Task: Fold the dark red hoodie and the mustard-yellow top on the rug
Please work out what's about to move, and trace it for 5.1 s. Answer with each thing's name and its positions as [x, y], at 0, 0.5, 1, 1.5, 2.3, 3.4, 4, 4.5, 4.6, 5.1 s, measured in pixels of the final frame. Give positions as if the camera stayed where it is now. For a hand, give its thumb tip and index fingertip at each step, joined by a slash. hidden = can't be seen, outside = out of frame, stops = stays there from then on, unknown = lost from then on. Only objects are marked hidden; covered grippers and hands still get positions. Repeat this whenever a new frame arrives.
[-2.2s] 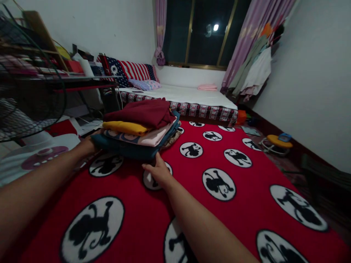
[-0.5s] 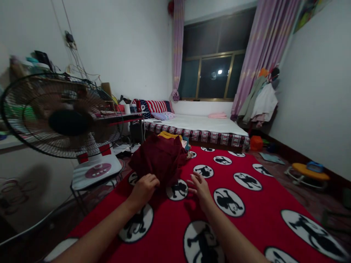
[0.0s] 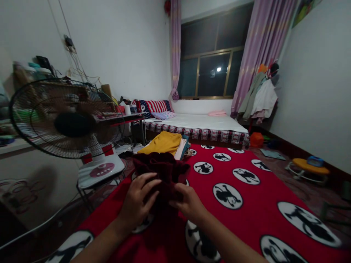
dark red hoodie: [162, 179] [229, 252] [224, 251] [221, 196] [219, 195] [204, 191] [208, 198] [226, 225] [242, 246] [207, 200]
left hand: [156, 192]/[160, 183] outside/[205, 237] outside [178, 152]/[176, 150] [206, 211]/[206, 207] [184, 152]/[185, 151] [174, 209]/[188, 202] [186, 224]/[191, 220] [184, 225]/[185, 219] [195, 160]/[193, 152]
right hand: [174, 201]/[174, 198] [277, 247]/[273, 228] outside/[256, 261] [276, 177]/[276, 169] [239, 213]/[238, 206] [241, 215]/[238, 209] [231, 235]/[233, 202] [277, 241]/[279, 224] [314, 257]/[315, 227] [245, 168]/[248, 160]

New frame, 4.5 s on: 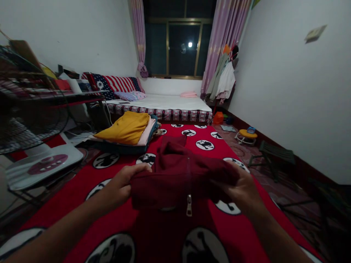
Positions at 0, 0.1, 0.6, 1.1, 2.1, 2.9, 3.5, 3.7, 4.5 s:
dark red hoodie: [178, 179] [183, 187] [172, 167] [173, 161] [179, 155] [165, 167] [175, 174] [181, 199] [181, 196]
left hand: [145, 187]/[150, 183] [136, 186]/[139, 182] [160, 136]/[159, 129] [163, 170]/[171, 170] [154, 178]/[164, 172] [146, 202]/[157, 185] [134, 207]/[142, 212] unknown
right hand: [211, 179]/[214, 169] [224, 180]/[229, 163] [200, 136]/[203, 130] [176, 185]/[170, 176] [208, 168]/[201, 164] [222, 187]/[211, 174] [249, 195]/[234, 187] [256, 218]/[240, 217] [204, 149]/[206, 151]

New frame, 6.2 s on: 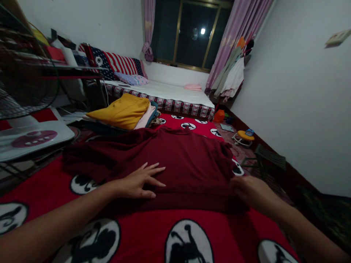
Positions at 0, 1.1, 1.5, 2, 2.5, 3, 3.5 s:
left hand: [155, 197]/[166, 187] [156, 133]/[157, 133] [163, 126]/[166, 127] [175, 135]/[177, 134] [180, 144]/[179, 137] [153, 177]/[159, 162] [114, 188]/[132, 186]
right hand: [234, 189]/[231, 194] [198, 138]/[202, 131] [204, 131]/[204, 132] [200, 132]/[203, 128] [185, 139]/[186, 133] [204, 179]/[199, 167] [234, 202]/[218, 194]

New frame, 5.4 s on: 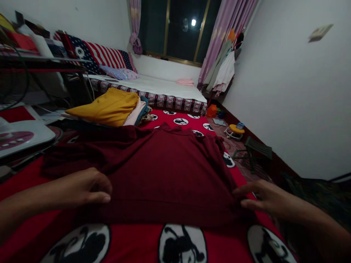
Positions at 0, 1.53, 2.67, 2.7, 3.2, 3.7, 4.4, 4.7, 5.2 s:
dark red hoodie: [165, 175] [163, 173] [181, 173] [181, 173] [172, 177] [183, 177] [185, 172] [183, 167] [182, 165]
left hand: [115, 192]/[113, 195] [76, 141]/[67, 148] [143, 172]/[148, 165] [136, 173]/[140, 163] [104, 191]/[108, 181] [142, 182]/[150, 172] [172, 162]/[170, 152] [174, 166]/[173, 154] [175, 166]/[172, 154]
right hand: [242, 199]/[233, 194] [165, 153]/[164, 150] [215, 140]/[200, 137] unknown

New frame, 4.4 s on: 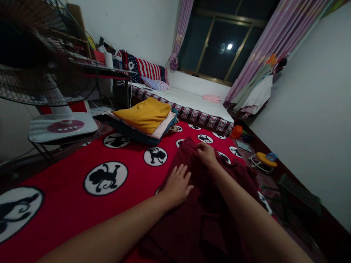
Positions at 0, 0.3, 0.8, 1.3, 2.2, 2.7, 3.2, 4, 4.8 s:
dark red hoodie: [206, 201] [204, 193] [203, 191] [202, 190] [214, 210] [219, 212] [216, 211] [206, 207] [201, 205]
right hand: [200, 149]/[196, 147] [183, 139]/[185, 141] [188, 132]/[188, 136] [186, 137]/[186, 138] [224, 189]/[222, 181] [270, 200]/[266, 195] [258, 198]/[258, 209] [211, 153]/[209, 150] [181, 144]/[181, 142]

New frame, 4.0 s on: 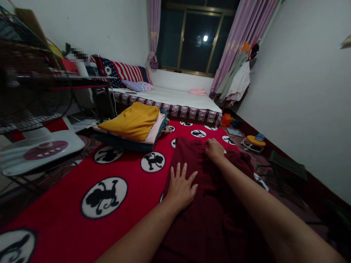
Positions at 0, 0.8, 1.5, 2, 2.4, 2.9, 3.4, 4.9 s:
dark red hoodie: [211, 201] [206, 200] [215, 197] [222, 202] [222, 202] [222, 201] [219, 201] [215, 202]
left hand: [199, 185]/[198, 172] [197, 183]/[191, 168] [196, 184]/[193, 170] [196, 184]/[193, 171] [164, 155]/[166, 151] [178, 150]/[179, 148] [197, 151]/[195, 149] [181, 153]/[187, 148]
right hand: [207, 147]/[204, 145] [177, 144]/[176, 142] [229, 229]/[224, 203] unknown

